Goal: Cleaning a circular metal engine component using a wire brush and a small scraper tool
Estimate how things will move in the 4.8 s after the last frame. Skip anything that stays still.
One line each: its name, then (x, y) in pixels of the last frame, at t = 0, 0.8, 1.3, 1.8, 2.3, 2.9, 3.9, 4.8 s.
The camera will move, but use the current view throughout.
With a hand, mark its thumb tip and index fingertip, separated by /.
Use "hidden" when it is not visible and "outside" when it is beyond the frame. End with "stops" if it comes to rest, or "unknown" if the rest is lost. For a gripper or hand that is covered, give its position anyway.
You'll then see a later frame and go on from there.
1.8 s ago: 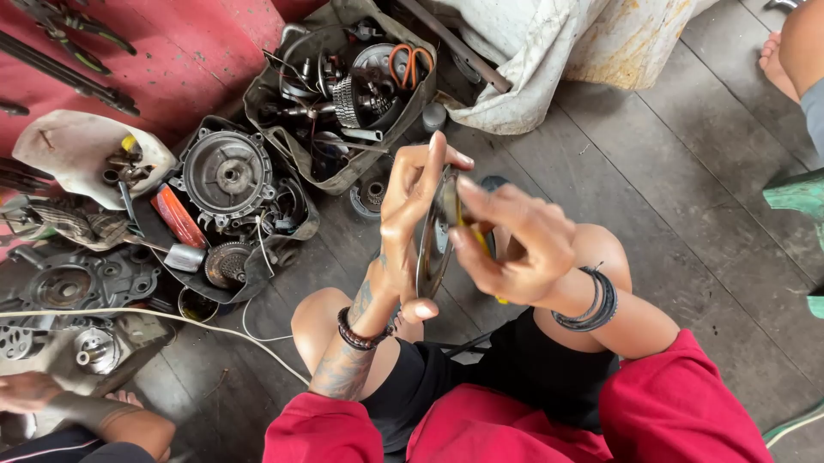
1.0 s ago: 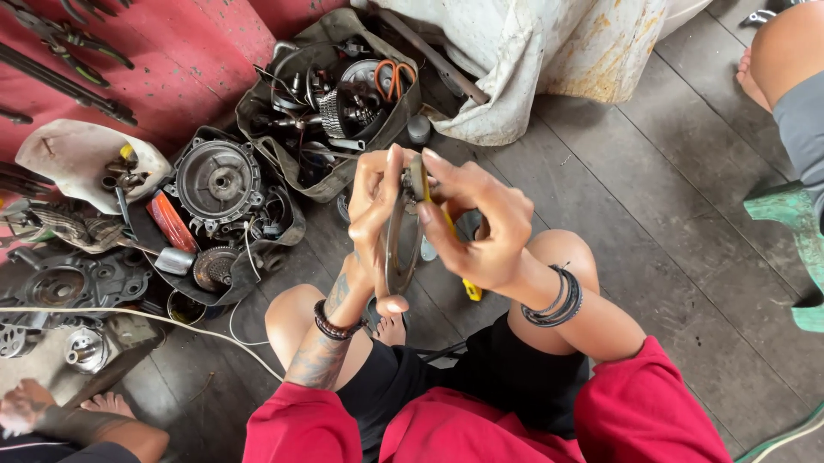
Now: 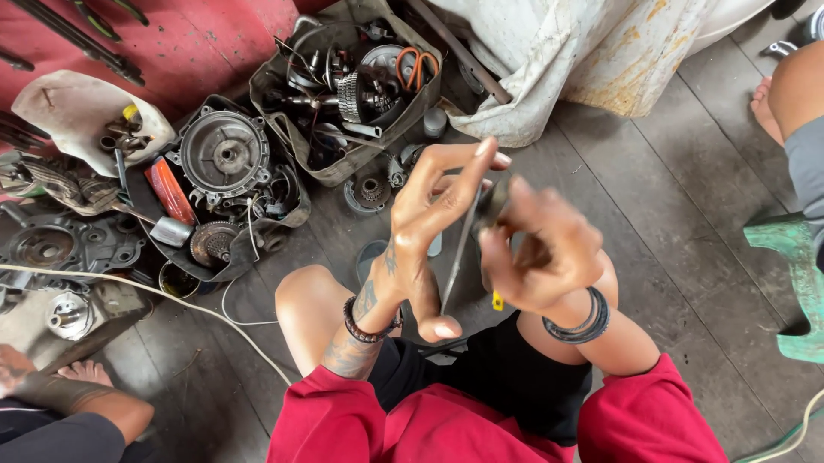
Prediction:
round metal ring plate: (462, 247) (461, 229) (458, 222) (461, 232) (461, 234) (459, 241) stops
yellow-handled wire brush: (493, 234) (501, 223) (506, 223) (506, 225) (510, 233) (505, 237) (503, 234) (501, 230)
left hand: (470, 317)/(501, 149) (482, 313)/(489, 134) (496, 292)/(478, 125) (501, 313)/(486, 136) (502, 310)/(487, 138) (493, 320)/(491, 147) (491, 326)/(487, 146) (489, 328)/(485, 148)
right hand: (489, 223)/(520, 185) (489, 216)/(508, 171) (501, 209)/(509, 157) (496, 201)/(501, 169) (507, 229)/(513, 196) (501, 246)/(503, 220) (499, 239)/(509, 220) (496, 231)/(497, 211)

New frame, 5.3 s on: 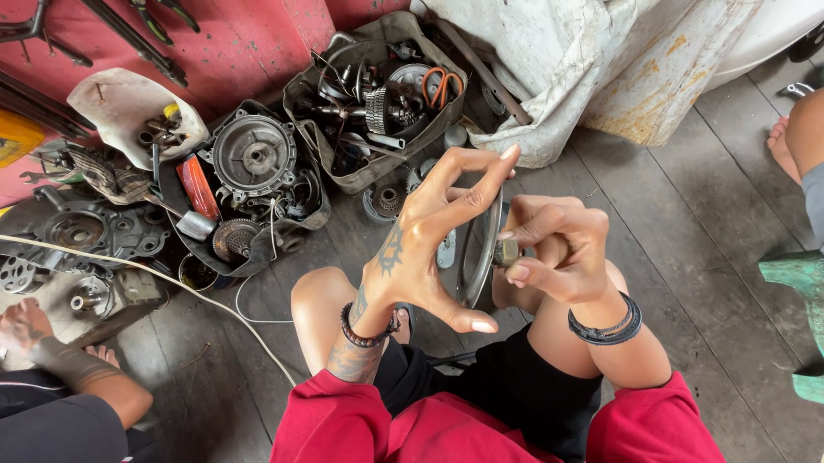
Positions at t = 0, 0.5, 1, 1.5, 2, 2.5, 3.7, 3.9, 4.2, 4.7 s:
yellow-handled wire brush: (510, 251) (512, 241) (507, 244) (513, 238) (507, 241) (516, 234) (512, 246) (536, 228) (523, 242) (505, 251)
left hand: (502, 328)/(515, 158) (504, 329)/(513, 157) (497, 325)/(512, 155) (500, 321)/(509, 153) (508, 314)/(507, 146) (506, 314)/(506, 147) (498, 307)/(502, 149) (504, 324)/(524, 168) (511, 311)/(512, 153) (495, 309)/(505, 145)
right hand: (508, 274)/(515, 252) (510, 259)/(518, 239) (504, 261)/(510, 244) (508, 249)/(515, 232) (508, 258)/(513, 240) (508, 240)/(516, 221) (507, 251)/(512, 228) (534, 221)/(546, 203) (525, 236)/(540, 218) (499, 253)/(503, 232)

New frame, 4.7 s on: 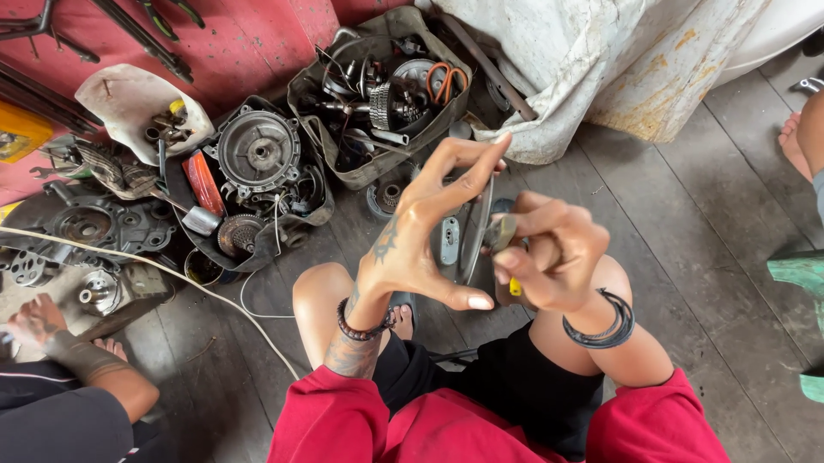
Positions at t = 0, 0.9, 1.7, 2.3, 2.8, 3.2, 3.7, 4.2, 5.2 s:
round metal ring plate: (475, 229) (475, 236) (457, 188) (481, 175) (532, 130) (518, 131) (435, 200) (424, 198) (498, 213)
yellow-handled wire brush: (507, 250) (513, 234) (542, 189) (573, 200) (600, 193) (582, 196) (510, 234) (523, 204) (539, 217)
left hand: (496, 308)/(508, 143) (496, 321)/(508, 148) (417, 197)/(460, 131) (436, 174)/(454, 184) (482, 197)/(465, 155) (450, 190)/(454, 154) (457, 318)/(393, 113) (373, 255)/(449, 99) (489, 273)/(530, 148)
right hand: (500, 252)/(505, 231) (501, 240)/(509, 217) (535, 169)/(546, 154) (544, 180)/(548, 186) (588, 161)/(584, 181) (568, 168)/(562, 180) (483, 229)/(477, 216) (518, 194)/(522, 184) (549, 203)/(565, 174)

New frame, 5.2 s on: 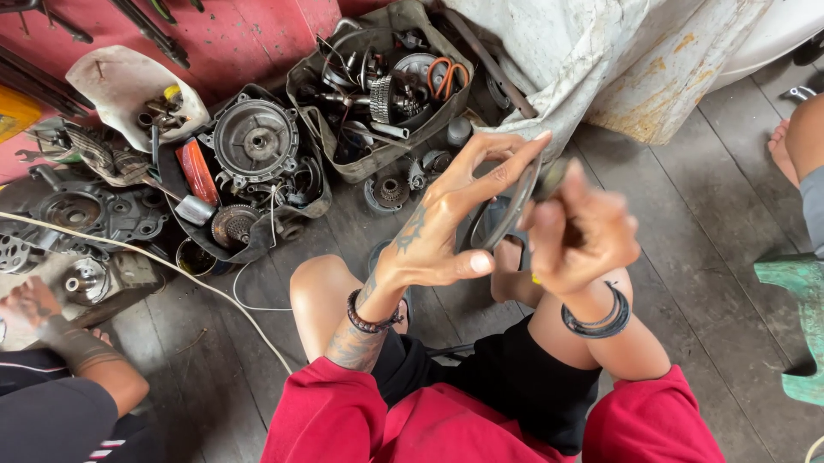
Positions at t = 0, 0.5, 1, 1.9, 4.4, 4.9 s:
round metal ring plate: (510, 206) (510, 201) (517, 195) (495, 199) (451, 182) (445, 186)
yellow-handled wire brush: (546, 212) (544, 211) (542, 223) (506, 243) hidden hidden
left hand: (500, 265)/(542, 142) (508, 257)/(540, 141) (515, 250)/(539, 139) (489, 255)/(527, 147) (377, 186)/(479, 135) (370, 188)/(477, 122)
right hand: (556, 199)/(574, 169) (555, 199)/(567, 168) (551, 213)/(564, 186) (511, 248)/(528, 218) unknown

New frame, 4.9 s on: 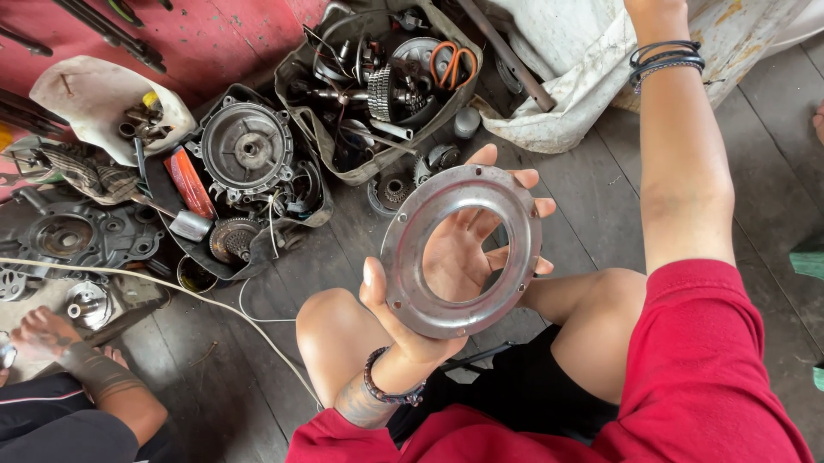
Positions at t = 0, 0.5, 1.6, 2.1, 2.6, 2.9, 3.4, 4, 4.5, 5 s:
round metal ring plate: (461, 251) (467, 253) (421, 261) (435, 272) (439, 277) (442, 273) (482, 317) (525, 252) (528, 284) (511, 255)
yellow-handled wire brush: hidden (665, 24) (510, 290) (539, 280) (539, 288) (528, 289) (552, 225) (624, 178) (627, 198) (549, 259)
left hand: (372, 266)/(494, 162) (378, 272)/(493, 175) (358, 323)/(423, 141) (370, 341)/(443, 151) (380, 351)/(445, 157) (373, 339)/(441, 150) (424, 288)/(506, 277) (466, 201)/(569, 194) (511, 295)/(586, 216) (489, 278)/(545, 180)

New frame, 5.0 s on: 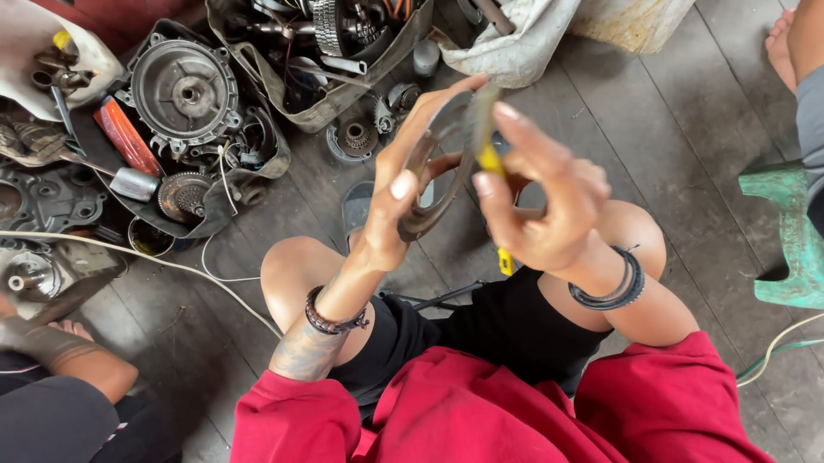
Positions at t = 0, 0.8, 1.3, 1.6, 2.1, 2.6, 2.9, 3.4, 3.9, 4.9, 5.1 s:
round metal ring plate: (444, 163) (431, 164) (432, 160) (439, 165) (433, 163) (424, 162) (384, 142) (375, 136) (367, 134) (365, 135) (359, 139)
yellow-handled wire brush: (492, 174) (468, 202) (452, 220) (460, 212) (468, 193) (470, 183) (609, 125) (520, 136) (470, 155) (506, 166) (502, 172)
left hand: (416, 182)/(480, 83) (418, 191)/(477, 81) (413, 193)/(472, 77) (419, 196)/(479, 84) (422, 200)/(476, 76) (403, 200)/(465, 68) (323, 177)/(419, 37) (288, 148)/(379, 34) (277, 153)/(372, 26) (275, 159)/(373, 28) (272, 159)/(367, 34)
right hand: (492, 162)/(522, 110) (465, 187)/(465, 153) (455, 201)/(447, 168) (463, 193)/(460, 160) (469, 180)/(473, 141) (464, 178)/(463, 138) (634, 54)/outside (500, 134)/(502, 104) (473, 164)/(479, 171) (472, 170)/(473, 171) (464, 176)/(470, 180)

